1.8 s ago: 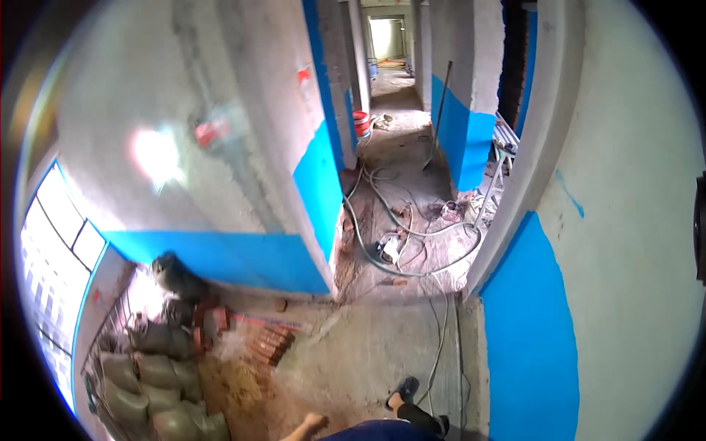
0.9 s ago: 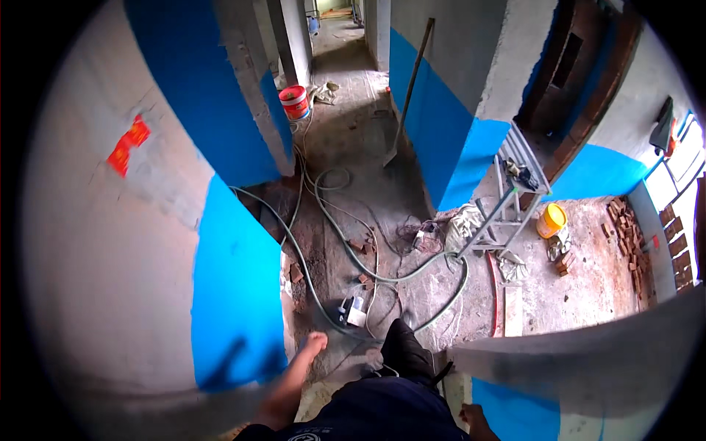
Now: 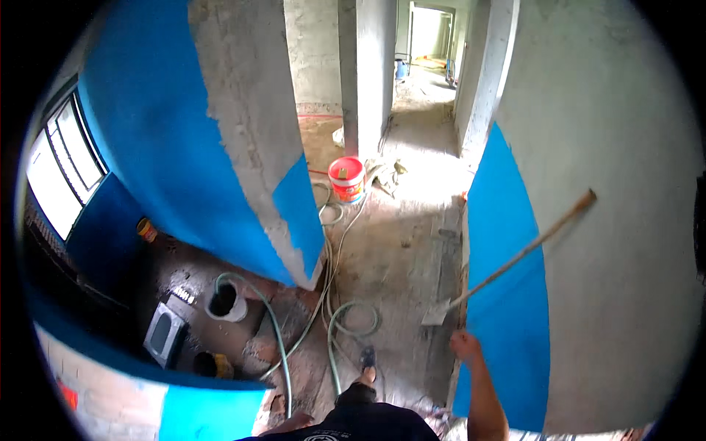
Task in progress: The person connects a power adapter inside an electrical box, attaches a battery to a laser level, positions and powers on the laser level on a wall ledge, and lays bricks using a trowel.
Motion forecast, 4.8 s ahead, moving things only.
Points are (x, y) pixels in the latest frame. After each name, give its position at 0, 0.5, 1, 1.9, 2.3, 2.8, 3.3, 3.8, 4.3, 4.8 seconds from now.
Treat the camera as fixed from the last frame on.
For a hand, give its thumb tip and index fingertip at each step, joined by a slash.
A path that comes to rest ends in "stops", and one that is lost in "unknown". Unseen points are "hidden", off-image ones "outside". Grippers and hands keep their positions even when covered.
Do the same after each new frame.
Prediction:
left hand: (311, 418)/(311, 422) (375, 231)/(375, 232) (360, 229)/(360, 234) (395, 138)/(394, 140) (395, 130)/(395, 131) (409, 95)/(409, 97) (403, 99)/(404, 100) (398, 72)/(398, 73) (391, 68)/(391, 70) (387, 64)/(387, 65)
right hand: (451, 338)/(449, 341) (455, 347)/(453, 353) (442, 182)/(441, 182) (450, 141)/(450, 144) (441, 118)/(442, 121) (451, 123)/(451, 124) (443, 88)/(443, 90) (430, 85)/(431, 87) (427, 71)/(427, 73) (411, 76)/(412, 78)

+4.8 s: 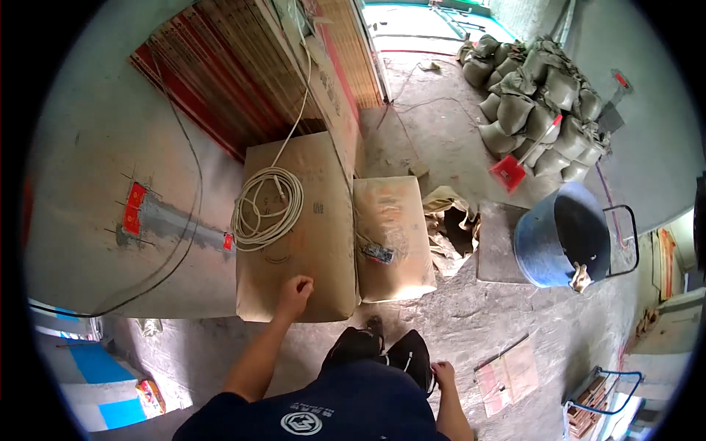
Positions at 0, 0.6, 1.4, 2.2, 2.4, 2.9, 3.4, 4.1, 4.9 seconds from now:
black and red laser level: (378, 254) (377, 256) (251, 346) (99, 392) (112, 374) (104, 338) (101, 316) hidden hidden
left hand: (310, 286)/(311, 285) outside (292, 440)/(296, 439) (244, 439)/(246, 435) (233, 421)/(236, 419) (144, 397)/(146, 397) (138, 376)/(141, 375) (106, 350)/(107, 351) (94, 332)/(96, 333)
right hand: (431, 362)/(437, 363) (383, 272)/(391, 256) (267, 354)/(271, 337) (105, 384)/(96, 378) (118, 370)/(110, 363) (154, 325)/(159, 319) (104, 317)/(104, 311) (107, 308)/(109, 304) (88, 293)/(90, 289)

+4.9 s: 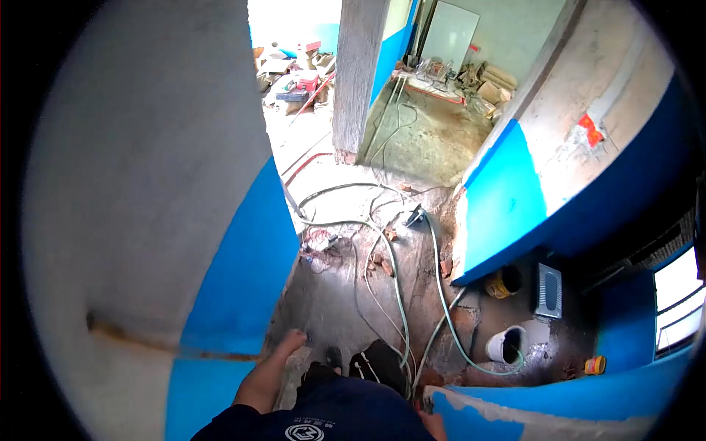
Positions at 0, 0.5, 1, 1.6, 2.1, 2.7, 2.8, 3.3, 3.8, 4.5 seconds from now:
black and red laser level: hidden (460, 304) (463, 181) (482, 136) (490, 113) (498, 113) (499, 113) (521, 98) (529, 104) (524, 111)
left hand: (306, 337)/(305, 341) (336, 279)/(331, 281) (361, 207)/(359, 209) (410, 120)/(410, 122) (419, 116)/(419, 117) (457, 83)/(457, 84) (457, 83)/(457, 84) (460, 84)/(460, 85) (474, 60)/(473, 61) (495, 73)/(495, 73)
right hand: (417, 409)/(424, 409) (457, 310)/(457, 312) (460, 194)/(466, 203) (460, 179)/(461, 189) (488, 120)/(491, 126) (489, 131)/(488, 135) (494, 119)/(492, 123) (520, 102)/(520, 107) (527, 107)/(526, 112) (519, 114)/(518, 119)

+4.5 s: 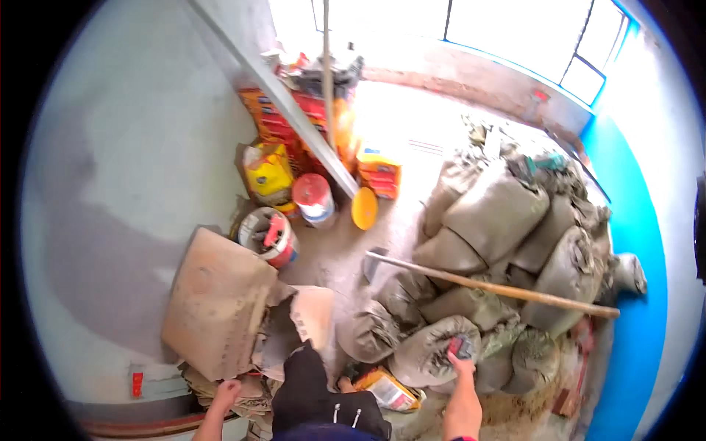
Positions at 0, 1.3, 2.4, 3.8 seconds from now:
left hand: (238, 388)/(238, 388) (321, 63)/(324, 60) (378, 337)/(391, 326) unknown
right hand: (451, 356)/(465, 360) (349, 373)/(344, 377) (335, 440)/(331, 438) outside

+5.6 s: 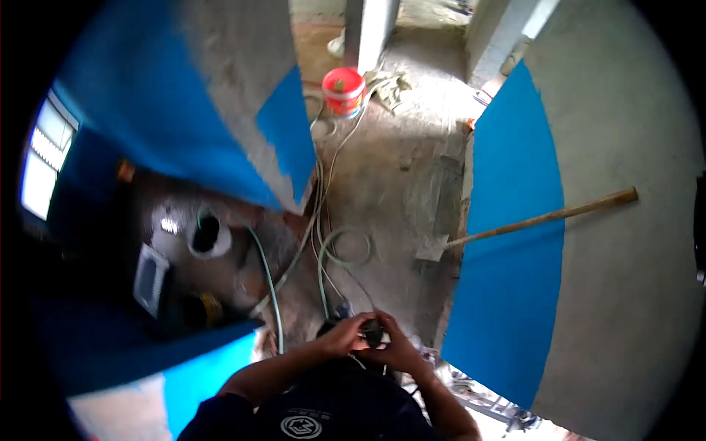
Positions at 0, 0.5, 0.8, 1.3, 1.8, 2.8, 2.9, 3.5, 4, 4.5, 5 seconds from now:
small black battery pack: (372, 332) (451, 137) (446, 69) (457, 38) (457, 19) outside outside outside outside outside outside
left hand: (369, 315)/(380, 319) (441, 123)/(435, 133) (441, 62)/(441, 60) (453, 34)/(452, 35) (453, 17)/(452, 18) outside outside outside outside outside outside
right hand: (364, 351)/(378, 314) (443, 143)/(448, 137) (441, 78)/(443, 75) (453, 40)/(457, 41) (458, 20)/(458, 20) outside outside outside outside outside outside

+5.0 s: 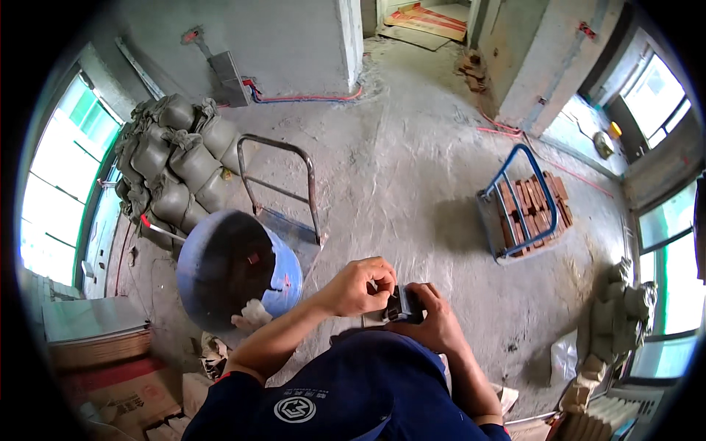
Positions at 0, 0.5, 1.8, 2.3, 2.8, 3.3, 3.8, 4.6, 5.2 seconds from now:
small black battery pack: (405, 304) (432, 133) (418, 10) outside outside outside outside outside outside
left hand: (386, 295)/(387, 294) (421, 126)/(422, 124) (414, 7)/(413, 9) outside outside outside outside outside outside
right hand: (393, 328)/(410, 289) (430, 142)/(423, 141) (419, 8)/(418, 15) outside/(426, 0) outside outside outside outside outside

